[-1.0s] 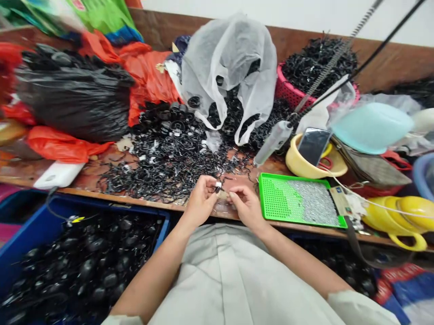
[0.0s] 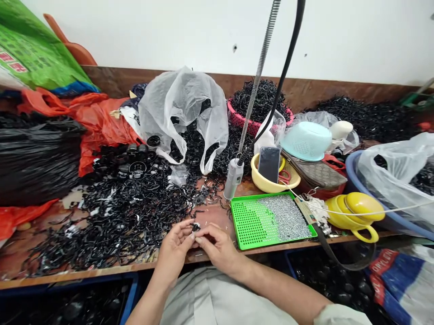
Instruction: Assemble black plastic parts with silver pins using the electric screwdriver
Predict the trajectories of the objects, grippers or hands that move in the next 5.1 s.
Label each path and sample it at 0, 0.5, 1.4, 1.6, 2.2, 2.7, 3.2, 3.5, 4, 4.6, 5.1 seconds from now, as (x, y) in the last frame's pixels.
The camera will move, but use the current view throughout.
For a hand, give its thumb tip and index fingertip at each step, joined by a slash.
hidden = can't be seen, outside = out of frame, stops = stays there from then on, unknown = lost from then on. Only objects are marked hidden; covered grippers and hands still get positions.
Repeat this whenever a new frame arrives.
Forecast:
small black and white plastic mechanism: (196, 227) (195, 243) (187, 243) (189, 252) (186, 245) (196, 257) (176, 263) (177, 279) (157, 278) (147, 265) (171, 254)
round black plastic shell: hidden hidden hidden hidden hidden hidden (172, 264) (172, 294) (161, 291) (153, 275) (174, 264)
left hand: (197, 233)/(193, 222) (201, 245)/(196, 236) (193, 250)/(193, 240) (195, 258)/(199, 247) (183, 246)/(187, 236) (128, 176)/(134, 170) (175, 263)/(184, 240) (172, 279)/(179, 268) (164, 281)/(162, 277) (154, 271)/(150, 260) (179, 261)/(174, 251)
right hand: (199, 241)/(195, 240) (197, 237)/(192, 235) (193, 245)/(192, 247) (194, 257)/(191, 257) (191, 253)/(188, 244) (198, 266)/(197, 255) (179, 278)/(175, 257) (178, 293)/(172, 273) (185, 254)/(182, 248) (186, 238)/(185, 239) (182, 259)/(177, 253)

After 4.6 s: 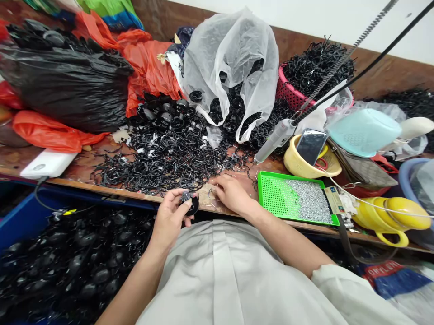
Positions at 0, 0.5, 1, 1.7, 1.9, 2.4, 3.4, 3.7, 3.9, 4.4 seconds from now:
small black and white plastic mechanism: (186, 197) (207, 195) (189, 198) (204, 191) (210, 192) (213, 195) (211, 211) (207, 206) (208, 205) (212, 205)
round black plastic shell: (191, 205) (208, 203) (195, 204) (211, 197) (216, 197) (219, 204) (211, 214) (212, 214) (214, 213) (217, 212)
left hand: (194, 202)/(187, 194) (213, 201)/(207, 194) (200, 203)/(191, 197) (213, 195)/(207, 188) (216, 194)/(211, 187) (220, 201)/(214, 192) (208, 203)/(210, 203) (211, 209)/(209, 203) (216, 212)/(209, 204) (218, 212)/(214, 205)
right hand: (215, 189)/(213, 189) (215, 201)/(211, 195) (204, 188)/(200, 186) (225, 198)/(220, 192) (224, 191)/(221, 191) (223, 185)/(222, 184) (214, 199)/(219, 203) (212, 197)/(217, 202) (214, 199)/(219, 203) (216, 200)/(223, 202)

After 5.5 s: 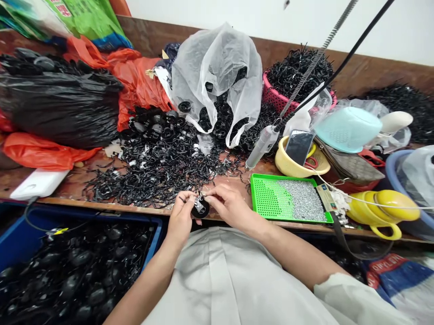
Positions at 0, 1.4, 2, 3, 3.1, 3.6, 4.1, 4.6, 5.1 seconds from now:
round black plastic shell: (200, 209) (198, 207) (200, 209) (196, 209) (196, 208) (203, 209) (204, 206) (205, 207) (203, 218)
small black plastic cover piece: hidden hidden hidden (224, 188) (223, 189) (205, 206) (201, 201) (204, 204) hidden
left hand: (196, 197)/(196, 197) (195, 194)/(194, 198) (199, 195)/(198, 198) (191, 194)/(192, 198) (191, 195)/(194, 199) (195, 193)/(209, 200) (204, 205)/(203, 197) (211, 211)/(207, 196) (213, 220)/(211, 200)
right hand: (208, 197)/(206, 198) (221, 200)/(216, 196) (207, 204)/(208, 206) (221, 195)/(219, 181) (220, 197)/(218, 182) (203, 224)/(198, 200) (215, 208)/(210, 190) (219, 201)/(215, 196) (210, 214)/(209, 211)

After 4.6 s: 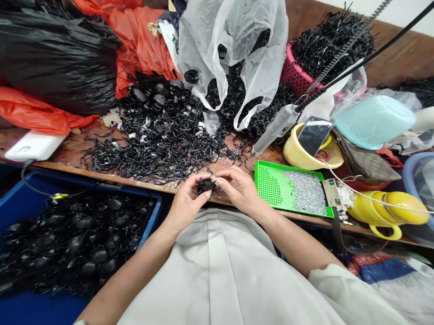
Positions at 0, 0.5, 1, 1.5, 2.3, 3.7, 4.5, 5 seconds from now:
gray electric screwdriver: (275, 128) (275, 128) (275, 128) (275, 128) (302, 143) (352, 154) (334, 151) (357, 154)
round black plastic shell: (205, 188) (203, 198) (211, 206) (203, 179) (234, 182) (274, 184) (255, 182) (254, 182)
left hand: (211, 192)/(209, 177) (212, 202)/(212, 182) (214, 207)/(216, 195) (208, 177)/(203, 169) (240, 178)/(230, 174) (269, 190)/(284, 187) (262, 178)/(250, 175) (260, 178)/(249, 175)
right hand: (220, 183)/(217, 178) (210, 195)/(209, 192) (215, 201)/(216, 201) (288, 140)/(294, 126) (266, 150)/(265, 141) (317, 152)/(322, 147) (302, 155)/(303, 154) (313, 154)/(316, 146)

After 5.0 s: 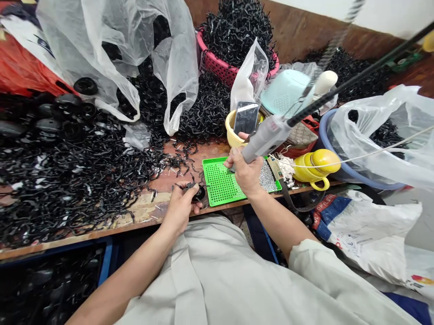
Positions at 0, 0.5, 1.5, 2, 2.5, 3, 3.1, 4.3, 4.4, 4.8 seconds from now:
gray electric screwdriver: (261, 142) (221, 149) (254, 143) (264, 142) (254, 147) (254, 147) (255, 147) (223, 147) (225, 149) (241, 150)
round black plastic shell: (197, 192) (191, 194) (202, 196) (202, 197) (202, 196) (202, 197) (202, 197) (193, 203) (192, 203) (189, 198)
left hand: (200, 187)/(192, 186) (201, 190)/(192, 188) (201, 183)/(199, 188) (200, 185)/(197, 189) (201, 184)/(197, 190) (201, 183)/(198, 189) (200, 183)/(198, 189) (193, 189)/(190, 191) (199, 194)/(191, 193) (203, 202)/(193, 193)
right hand: (231, 151)/(236, 141) (194, 167)/(200, 160) (232, 154)/(237, 151) (235, 152)/(237, 147) (232, 155)/(237, 153) (233, 157)/(237, 151) (234, 157)/(239, 148) (204, 161)/(209, 155) (204, 163)/(209, 157) (211, 162)/(215, 148)

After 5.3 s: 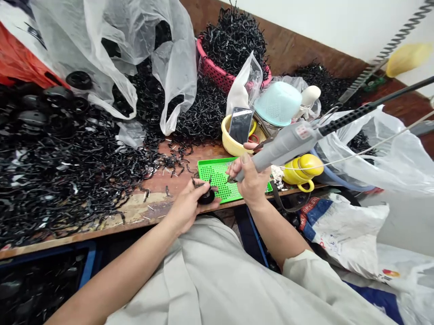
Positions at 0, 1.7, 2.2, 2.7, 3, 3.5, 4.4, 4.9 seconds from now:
gray electric screwdriver: (278, 151) (213, 156) (198, 154) (186, 153) (180, 152) (183, 136) stops
round black plastic shell: (206, 194) (194, 199) hidden hidden hidden hidden hidden hidden
left hand: (211, 185)/(205, 186) (208, 203)/(199, 189) (119, 254)/(110, 233) (110, 289)/(105, 260) (105, 236)/(110, 230) (146, 216)/(149, 217) (117, 152)/(117, 147) (115, 154)/(116, 147)
right hand: (241, 156)/(240, 150) (188, 169)/(191, 163) unknown

